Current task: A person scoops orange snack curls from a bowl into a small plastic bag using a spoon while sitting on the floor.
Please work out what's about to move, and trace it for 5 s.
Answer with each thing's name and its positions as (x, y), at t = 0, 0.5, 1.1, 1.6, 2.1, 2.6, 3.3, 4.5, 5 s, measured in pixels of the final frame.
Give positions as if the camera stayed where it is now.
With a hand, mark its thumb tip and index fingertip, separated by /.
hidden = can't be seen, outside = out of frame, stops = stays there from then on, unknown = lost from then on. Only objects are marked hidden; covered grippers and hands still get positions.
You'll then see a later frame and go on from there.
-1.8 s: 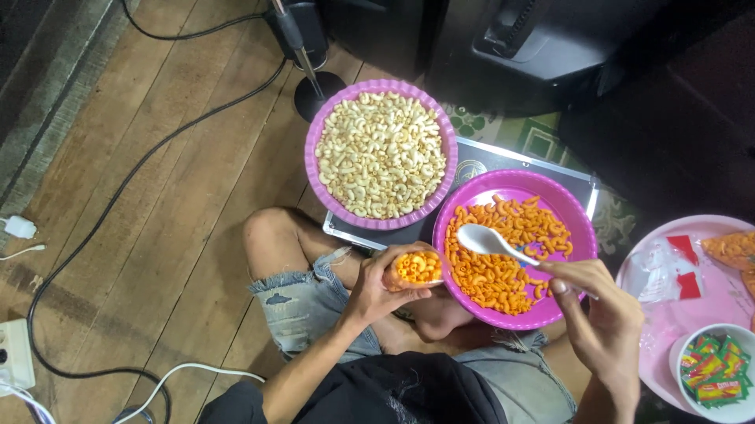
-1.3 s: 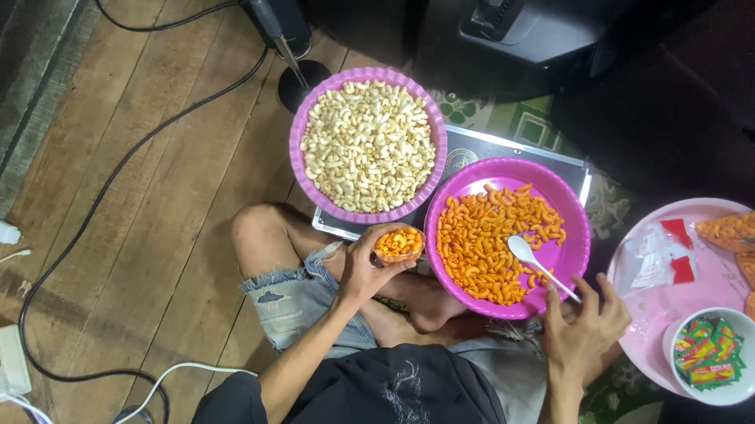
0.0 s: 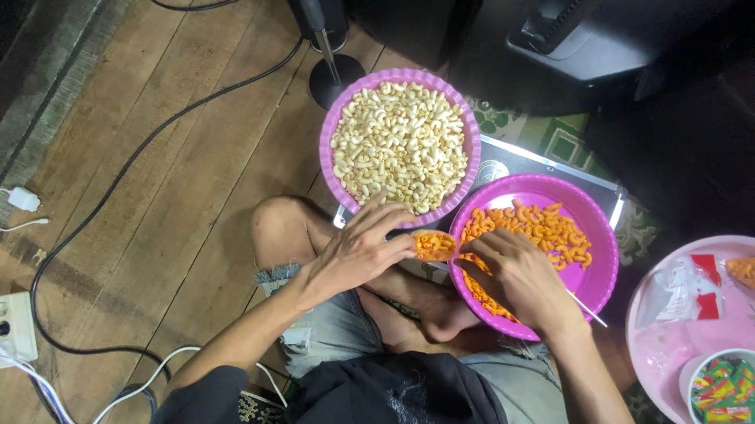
small clear plastic bag of orange snack curls: (433, 246) (430, 246) (429, 249) (429, 246) (429, 244) (422, 298) (444, 305) (462, 324) (457, 299)
left hand: (414, 253)/(410, 245) (407, 252)/(405, 245) (404, 259)/(406, 246) (402, 252)/(407, 238) (406, 245)/(408, 243) (425, 296)/(430, 295) (411, 310)/(411, 252) (460, 355)/(469, 299) (465, 328)/(462, 280)
right hand: (462, 266)/(466, 260) (469, 260)/(466, 258) (472, 262)/(463, 260) (472, 252)/(464, 252) (471, 254)/(460, 247) (437, 323)/(440, 245) (431, 343)/(437, 294) (458, 348)/(467, 304) (506, 333)/(519, 298)

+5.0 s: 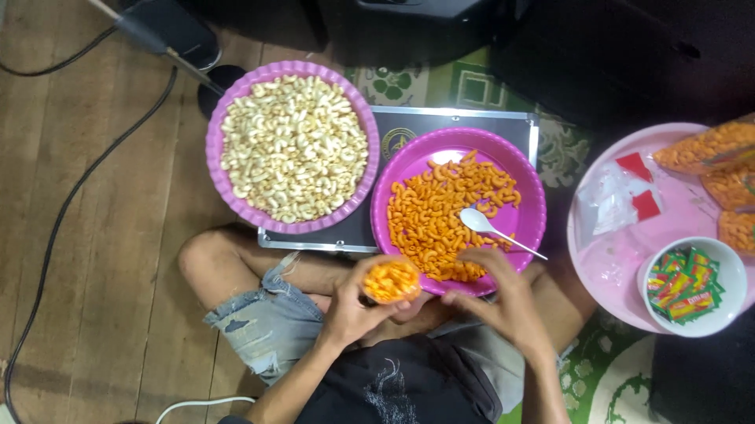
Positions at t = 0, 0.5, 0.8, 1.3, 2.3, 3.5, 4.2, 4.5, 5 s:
white plastic spoon: (495, 232) (498, 227) (539, 211) (488, 202) (509, 226) (503, 220) (450, 276) (441, 284) (436, 302)
small clear plastic bag of orange snack curls: (392, 283) (368, 247) (380, 242) (383, 242) (371, 235) (377, 252) (400, 277) stops
left hand: (407, 308)/(391, 262) (388, 260)/(360, 228) (403, 255)/(374, 219) (406, 256)/(376, 222) (395, 249)/(367, 215) (394, 268)/(373, 233) (414, 300)/(398, 254) (405, 301)/(398, 257) (413, 310)/(398, 260)
right hand: (449, 299)/(455, 260) (510, 245)/(512, 246) (549, 229)/(550, 226) (501, 224)/(498, 217) (536, 245)/(533, 239) (527, 231)/(524, 229) (490, 295)/(484, 272) (488, 308)/(482, 283) (484, 321)/(473, 297)

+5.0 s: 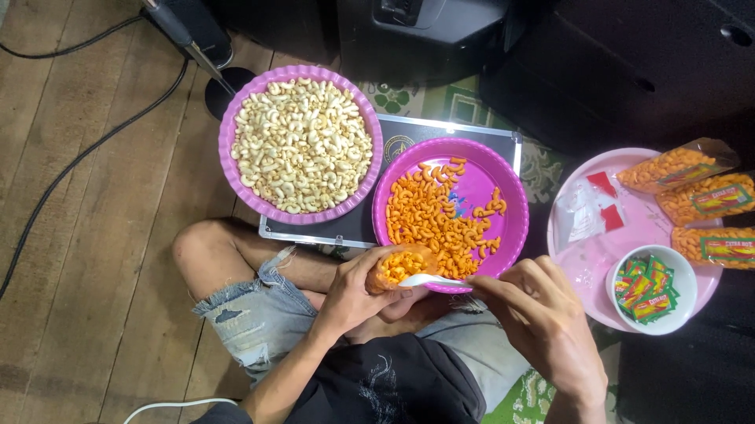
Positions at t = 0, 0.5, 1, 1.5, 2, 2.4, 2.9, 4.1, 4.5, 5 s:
white plastic spoon: (439, 280) (438, 281) (440, 281) (445, 265) (461, 248) (509, 220) (494, 169) (511, 234) (474, 236) (506, 244)
small clear plastic bag of orange snack curls: (401, 267) (402, 268) (403, 265) (403, 266) (397, 264) (359, 236) (386, 247) (351, 233) (375, 244) (414, 245)
left hand: (411, 296)/(399, 249) (406, 295)/(398, 248) (408, 290)/(402, 245) (409, 289)/(400, 244) (410, 292)/(399, 245) (375, 254)/(352, 226) (408, 264)/(386, 228) (371, 248)/(344, 217) (385, 259)/(370, 225) (427, 274)/(413, 231)
right hand: (481, 299)/(473, 274) (485, 298)/(471, 269) (483, 290)/(468, 271) (487, 284)/(476, 258) (508, 273)/(510, 252) (529, 235)/(528, 233) (506, 180)/(508, 182) (523, 256)/(527, 249) (490, 258)/(495, 248) (525, 262)/(525, 257)

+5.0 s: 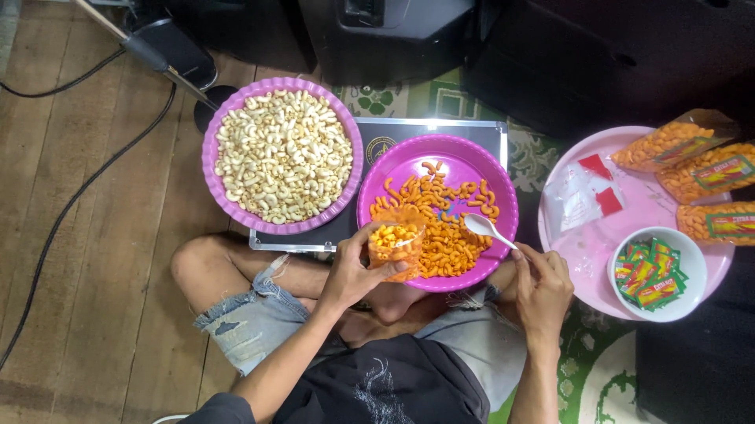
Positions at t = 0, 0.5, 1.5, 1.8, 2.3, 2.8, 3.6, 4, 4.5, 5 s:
white plastic spoon: (497, 236) (488, 241) (457, 209) (501, 254) (436, 235) (475, 232) (449, 221) (443, 225) (447, 230) (453, 233)
small clear plastic bag of orange snack curls: (396, 244) (363, 240) (372, 227) (359, 222) (345, 221) (347, 225) (347, 228) (348, 228) (348, 227) (380, 248)
left hand: (410, 272)/(395, 230) (381, 255)/(358, 222) (394, 241)/(368, 207) (374, 239)/(350, 207) (365, 235)/(336, 201) (365, 239)/(340, 210) (364, 242)/(341, 215) (363, 241)/(339, 213) (366, 240)/(342, 211) (397, 272)/(378, 232)
right hand: (516, 253)/(516, 248) (509, 253)/(508, 250) (476, 225)/(476, 222) (522, 271)/(528, 261) (451, 242)/(450, 248) (495, 247)/(496, 253) (463, 228)/(468, 235) (459, 232)/(462, 234) (467, 237)/(469, 236) (494, 255)/(495, 236)

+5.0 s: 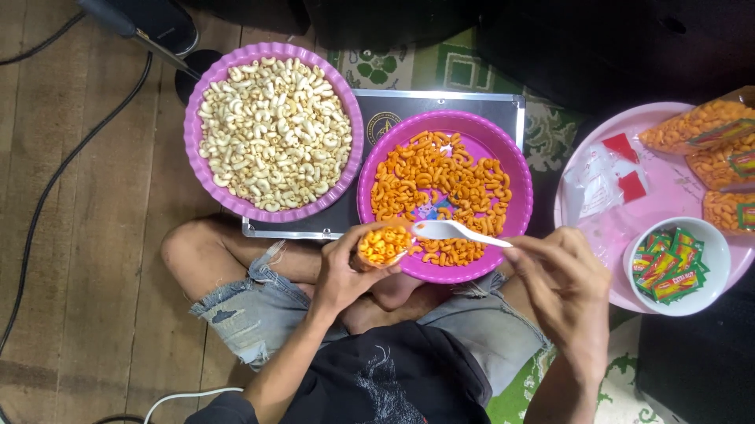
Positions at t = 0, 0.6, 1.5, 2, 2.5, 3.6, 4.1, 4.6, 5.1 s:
white plastic spoon: (464, 233) (442, 247) (456, 218) (476, 208) (450, 206) (472, 209) (454, 200) (451, 212) (462, 224)
small clear plastic bag of orange snack curls: (383, 245) (383, 245) (348, 227) (347, 227) (350, 226) (358, 237) (358, 235) (357, 236) (363, 247)
left hand: (401, 271)/(381, 227) (403, 269)/(384, 228) (373, 241)/(342, 206) (369, 240)/(341, 208) (370, 238)/(345, 207) (378, 258)/(353, 223) (379, 255)/(352, 219) (377, 256)/(351, 220) (383, 269)/(359, 228)
right hand: (509, 260)/(511, 238) (483, 274)/(487, 256) (473, 230)/(475, 232) (499, 226)/(500, 223) (466, 215)/(470, 218) (492, 217)/(497, 220) (471, 205)/(477, 210) (468, 211)/(476, 217) (484, 227)/(484, 225)

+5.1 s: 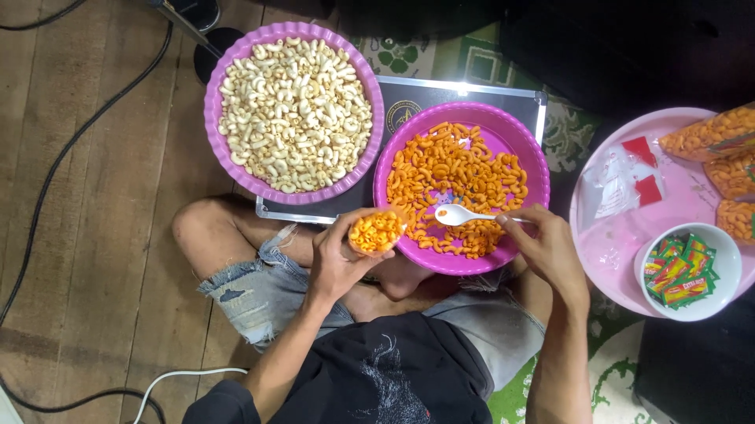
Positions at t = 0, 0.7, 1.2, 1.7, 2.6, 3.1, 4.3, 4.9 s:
white plastic spoon: (474, 217) (469, 252) (441, 280) (489, 225) (472, 221) stops
small clear plastic bag of orange snack curls: (376, 232) (403, 269) (396, 272) (395, 269) (360, 245) (351, 228) (352, 215) (345, 214)
left hand: (394, 255)/(374, 213) (418, 299)/(406, 247) (413, 305)/(405, 252) (397, 295)/(395, 246) (377, 267)/(363, 225) (363, 246)/(352, 211) (336, 232)/(326, 219) (328, 239)/(321, 216)
right hand: (497, 221)/(497, 219) (509, 265)/(506, 249) (484, 295)/(483, 273) (537, 249)/(541, 231) (479, 223)/(492, 201) (378, 232)/(382, 227) (386, 225)/(388, 209) (374, 227)/(376, 208)

